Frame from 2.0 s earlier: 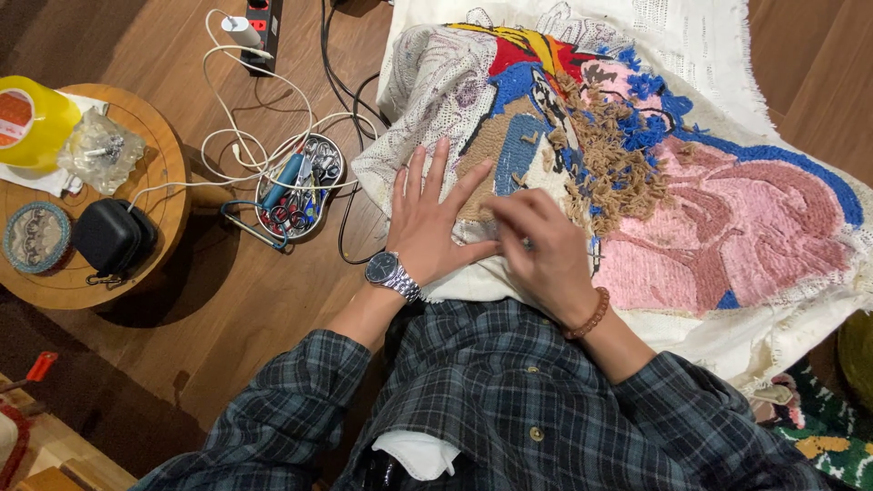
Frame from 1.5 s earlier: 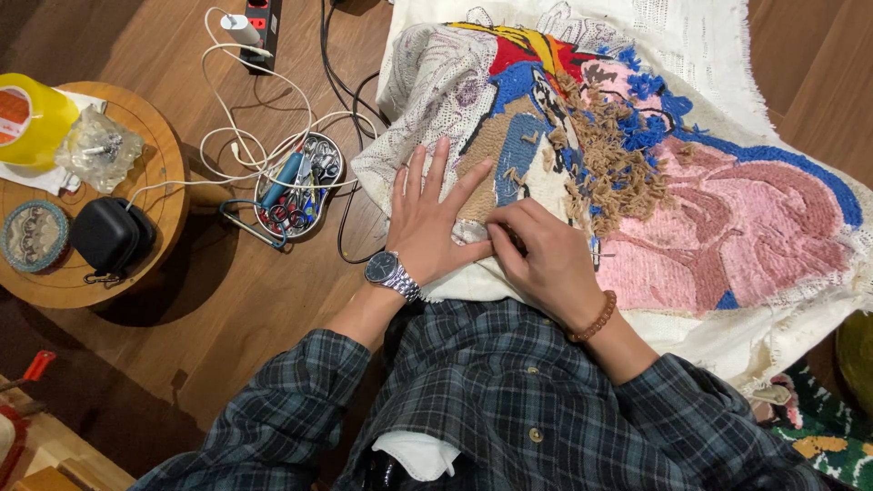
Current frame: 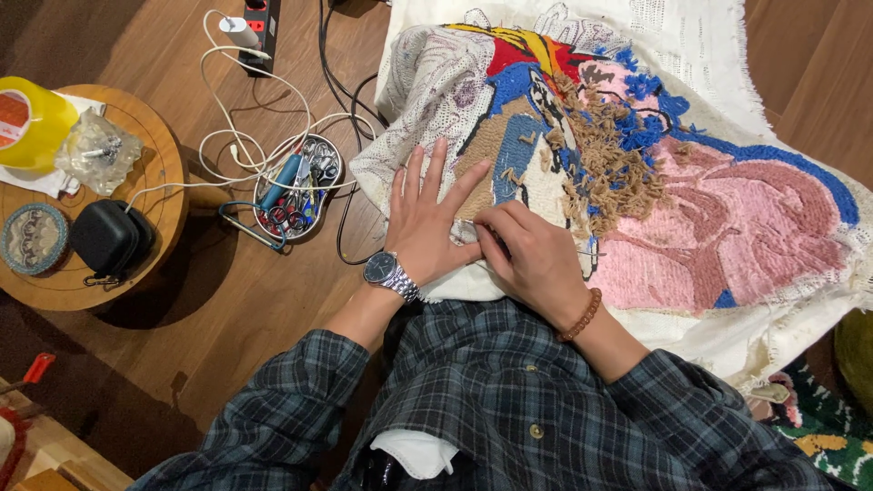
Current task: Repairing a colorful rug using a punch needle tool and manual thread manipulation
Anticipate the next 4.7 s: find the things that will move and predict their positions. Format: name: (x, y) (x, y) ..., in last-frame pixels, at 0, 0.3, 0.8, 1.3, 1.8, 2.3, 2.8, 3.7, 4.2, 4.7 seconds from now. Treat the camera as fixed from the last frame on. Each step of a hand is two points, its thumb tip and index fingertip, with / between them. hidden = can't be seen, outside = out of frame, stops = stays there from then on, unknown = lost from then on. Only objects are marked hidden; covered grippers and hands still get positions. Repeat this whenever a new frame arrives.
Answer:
wooden-handled needle tool: (498, 240) (500, 240) (510, 228) (502, 237) (493, 235) (541, 207) (520, 246) (512, 240) stops
right hand: (479, 231)/(472, 223) (485, 225)/(474, 215) (491, 213)/(485, 204) (483, 223)/(477, 217) (471, 226)/(462, 214) (519, 199)/(527, 185) (498, 236)/(503, 234) (492, 225)/(495, 223) (493, 229)/(495, 228) (495, 221)/(495, 221)

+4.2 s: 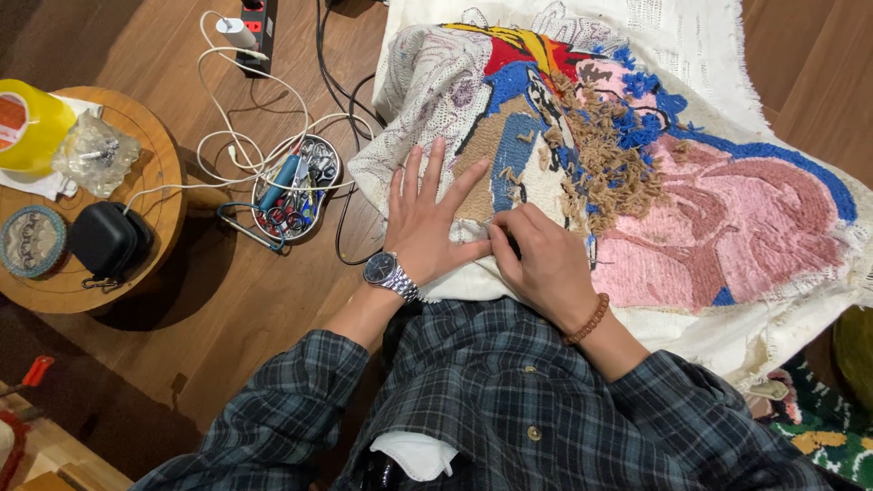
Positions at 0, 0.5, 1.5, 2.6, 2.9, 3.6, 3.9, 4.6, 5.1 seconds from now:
wooden-handled needle tool: (510, 241) (510, 235) (528, 236) (499, 242) (500, 243) (503, 243) (504, 241) (506, 241) (522, 244)
right hand: (491, 228)/(494, 227) (493, 220)/(494, 220) (512, 218)/(507, 218) (485, 233)/(486, 231) (484, 235)/(484, 231) (486, 232)/(486, 228) (485, 233)/(485, 229) (487, 228)/(486, 227) (505, 229)/(503, 228)

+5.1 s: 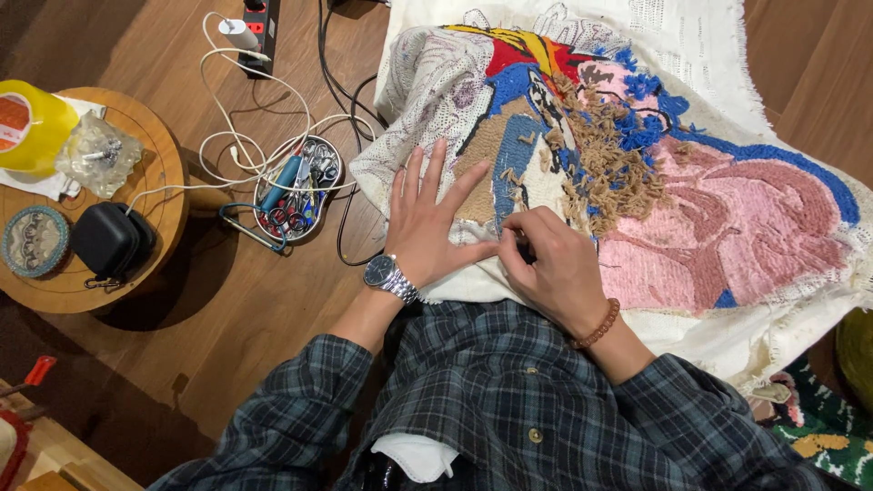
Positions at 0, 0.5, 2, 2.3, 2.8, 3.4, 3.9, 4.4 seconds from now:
wooden-handled needle tool: (522, 245) (560, 220) (537, 189) (529, 208) (534, 147) (543, 208) (522, 247) (525, 242)
left hand: (501, 254)/(484, 163) (470, 241)/(418, 169) (412, 224)/(412, 202) (436, 220)/(420, 196) (437, 216)/(418, 196) (457, 218)/(433, 197) (463, 221)/(438, 198) (470, 236)/(440, 209)
right hand: (505, 230)/(503, 230) (552, 213)/(539, 186) (520, 195)/(520, 179) (524, 211)/(516, 204) (525, 151)/(523, 141) (525, 204)/(516, 188) (505, 239)/(487, 225) (506, 227)/(490, 212)

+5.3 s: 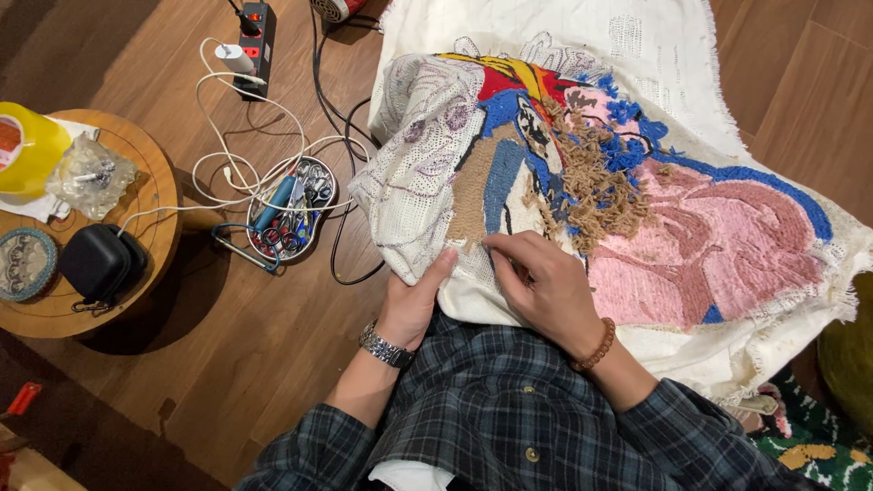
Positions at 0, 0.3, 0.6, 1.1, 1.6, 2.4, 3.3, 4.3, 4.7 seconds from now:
wooden-handled needle tool: (516, 266) (543, 239) (523, 268) (527, 247) (525, 255) (519, 256) (504, 261) stops
right hand: (498, 252)/(482, 242) (528, 227)/(516, 212) (502, 256)/(488, 247) (507, 238)/(492, 223) (506, 250)/(492, 227) (501, 247)/(488, 236) (484, 250)/(473, 241) stops

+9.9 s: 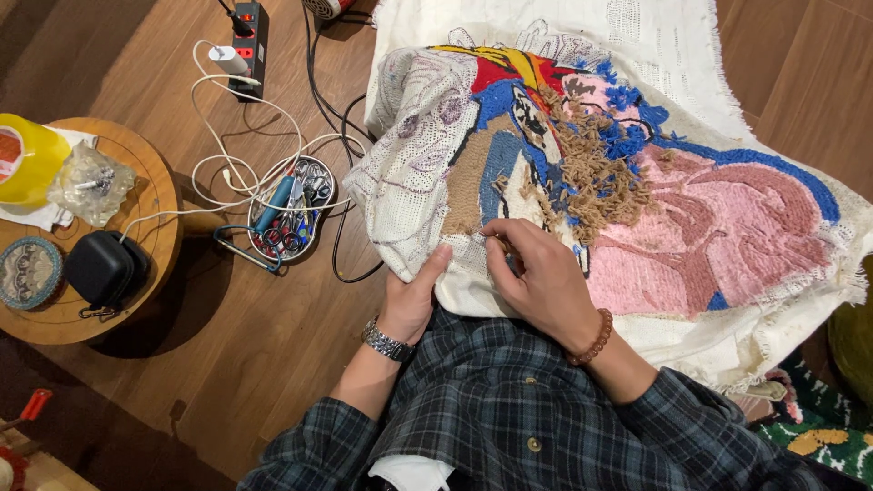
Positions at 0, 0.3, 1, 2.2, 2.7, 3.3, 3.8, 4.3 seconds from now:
wooden-handled needle tool: (509, 251) (509, 252) (509, 251) (507, 255) (509, 253) (515, 242) (541, 231) (502, 255)
right hand: (489, 241)/(482, 233) (489, 242)/(481, 233) (488, 244)/(482, 234) (486, 246)/(479, 235) (489, 245)/(481, 235) (505, 244)/(497, 210) (526, 237)/(519, 187) (481, 248)/(476, 237)

